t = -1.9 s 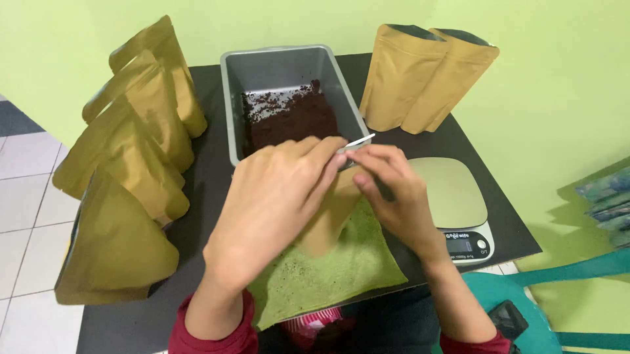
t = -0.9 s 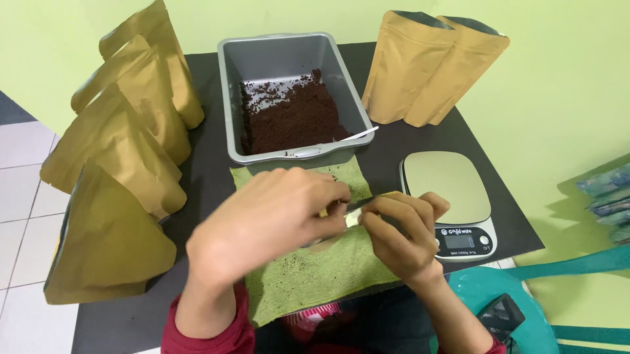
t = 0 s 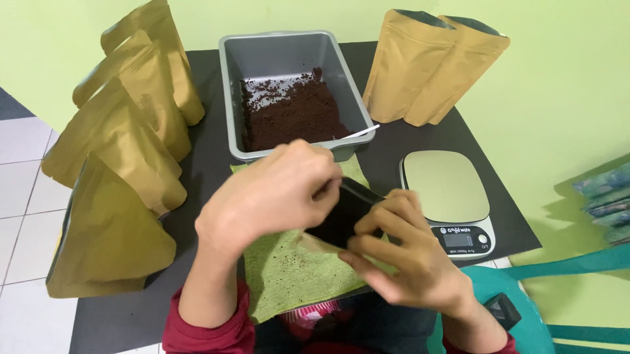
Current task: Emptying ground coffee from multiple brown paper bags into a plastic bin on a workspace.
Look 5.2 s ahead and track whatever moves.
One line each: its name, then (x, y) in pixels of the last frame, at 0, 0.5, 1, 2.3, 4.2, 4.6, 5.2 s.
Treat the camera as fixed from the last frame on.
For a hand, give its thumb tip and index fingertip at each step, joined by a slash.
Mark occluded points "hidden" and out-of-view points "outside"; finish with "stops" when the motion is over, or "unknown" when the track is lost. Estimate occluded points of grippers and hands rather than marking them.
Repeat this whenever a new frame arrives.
brown paper pouch: (343, 218) (383, 201) (380, 100) (303, 46) hidden (298, 37) (341, 31)
left hand: (319, 185)/(297, 193) (341, 235)/(377, 103) (387, 139)/(360, 58) (310, 102)/(248, 33) (293, 91)/(263, 41) (303, 80)/(269, 41) (270, 60)/(233, 25)
right hand: (339, 252)/(356, 250) (428, 189)/(439, 194) (429, 132)/(418, 115) (291, 33)/outside unknown

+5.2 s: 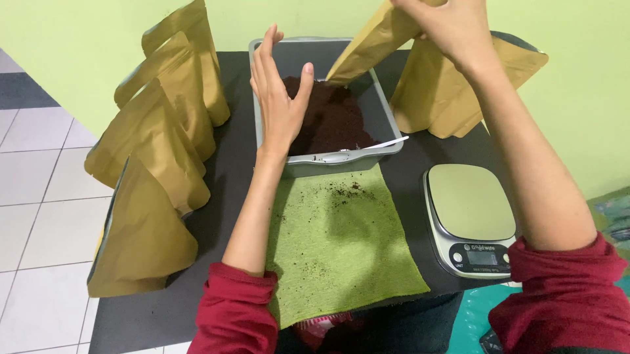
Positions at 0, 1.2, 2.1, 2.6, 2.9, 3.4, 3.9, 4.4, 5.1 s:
brown paper pouch: (379, 39) (384, 54) (357, 73) (424, 81) (497, 77) (475, 98) (487, 104) stops
brown paper pouch: (138, 233) (138, 233) (138, 233) (138, 233) (138, 233) (138, 233) (174, 246) (360, 217) (353, 230)
left hand: (307, 65)/(274, 29) (310, 70)/(286, 35) (313, 96)/(326, 46) (313, 56)/(388, 29) (109, 166)/(110, 130) (117, 185)/(88, 157) (127, 226)/(140, 213) (381, 178)/(354, 192) (371, 206)/(378, 213)
right hand: outside (387, 16)/outside (390, 104)/(402, 56) (449, 111)/(461, 97) (494, 111)/(501, 84) (469, 132)/(484, 119) (488, 186)/(499, 170) (403, 212)/(414, 184) (386, 211)/(390, 212)

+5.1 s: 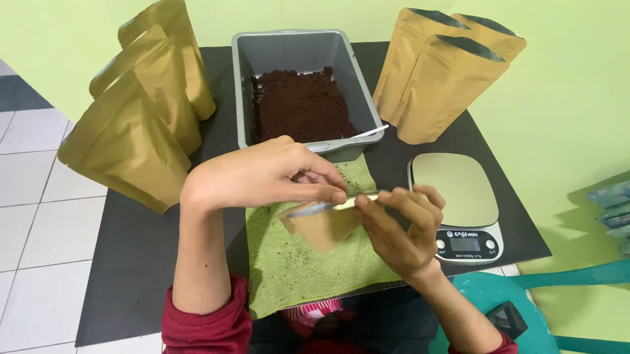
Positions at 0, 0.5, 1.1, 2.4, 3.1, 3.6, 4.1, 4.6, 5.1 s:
brown paper pouch: (327, 220) (338, 235) (338, 235) (330, 235) (333, 246) (339, 226) (343, 228) (367, 187) (354, 143)
left hand: (337, 195)/(348, 202) (350, 214)/(311, 218) (343, 216)/(314, 214) (342, 207)/(314, 219) (339, 208)/(327, 219) (327, 190)/(308, 200) (331, 187)/(309, 199) (350, 258)/(405, 129) (367, 169)/(367, 116)
right hand: (360, 201)/(361, 201) (383, 216)/(366, 225) (357, 218)/(362, 231) (365, 206)/(361, 213) (379, 206)/(371, 219) (350, 252)/(368, 238) (351, 254)/(367, 251) (423, 165)/(424, 169) (454, 134)/(449, 100)

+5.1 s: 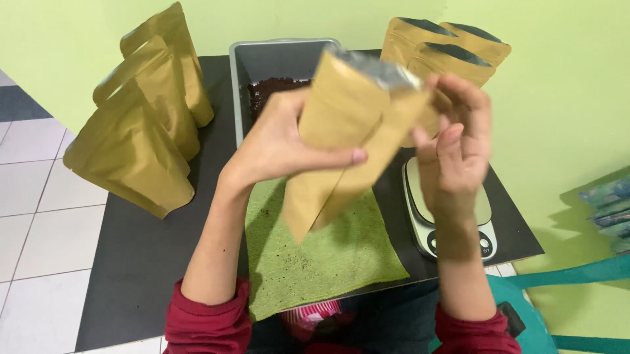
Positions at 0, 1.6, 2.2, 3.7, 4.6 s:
brown paper pouch: (346, 138) (303, 26) (324, 52) (356, 54) (359, 51)
left hand: (358, 160)/(357, 112) (304, 61)/(281, 28) (311, 107)/(311, 48) (283, 73)/(282, 57) (280, 66)/(282, 53)
right hand: (438, 126)/(433, 96) (298, 10)/outside (323, 53)/outside (355, 21)/outside (359, 22)/outside

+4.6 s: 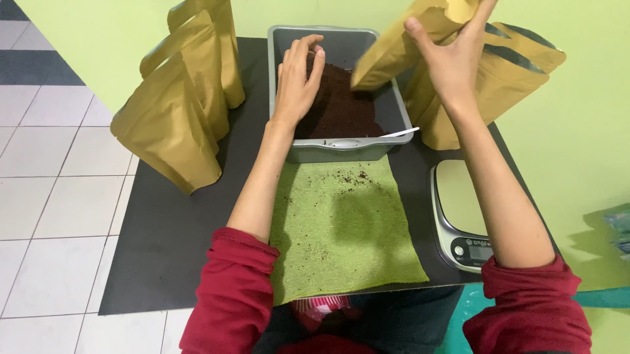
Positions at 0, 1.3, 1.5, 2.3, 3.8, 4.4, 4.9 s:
brown paper pouch: (404, 44) (564, 83) (481, 93) (435, 120) stops
brown paper pouch: (168, 126) (168, 126) (168, 126) (360, 181) (393, 236) (383, 223) (433, 214)
left hand: (322, 52)/(324, 39) (221, 52)/outside (150, 82)/(108, 49) (353, 145)/(360, 151) (393, 232)/(349, 231) (350, 196)/(333, 199) (389, 278)/(477, 134)
right hand: (411, 14)/outside (538, 138)/(546, 155) (466, 136)/(473, 148) (497, 193)/(489, 168) (429, 229)/(403, 236) (382, 262)/(394, 262) (497, 205)/(485, 209)

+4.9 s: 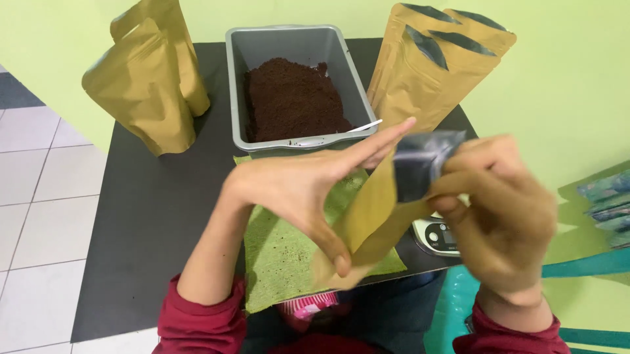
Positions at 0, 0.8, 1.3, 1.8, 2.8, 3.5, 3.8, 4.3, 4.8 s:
brown paper pouch: (384, 206) (400, 88) (385, 61) (319, 38) (307, 31) (344, 34) (339, 39) (298, 23) (287, 29)
left hand: (343, 275)/(413, 125) (434, 135)/(407, 90) (358, 116)/(327, 13) (322, 80)/(290, 25) (287, 55)/(258, 9) (283, 52)/(274, 25) (284, 52)/(279, 28) (317, 71)/(287, 22) (311, 64)/(277, 19)
right hand: (438, 193)/(429, 198) (436, 138)/(382, 123) (397, 61)/(453, 16) (325, 5)/outside outside outside outside (300, 36)/outside (315, 26)/outside

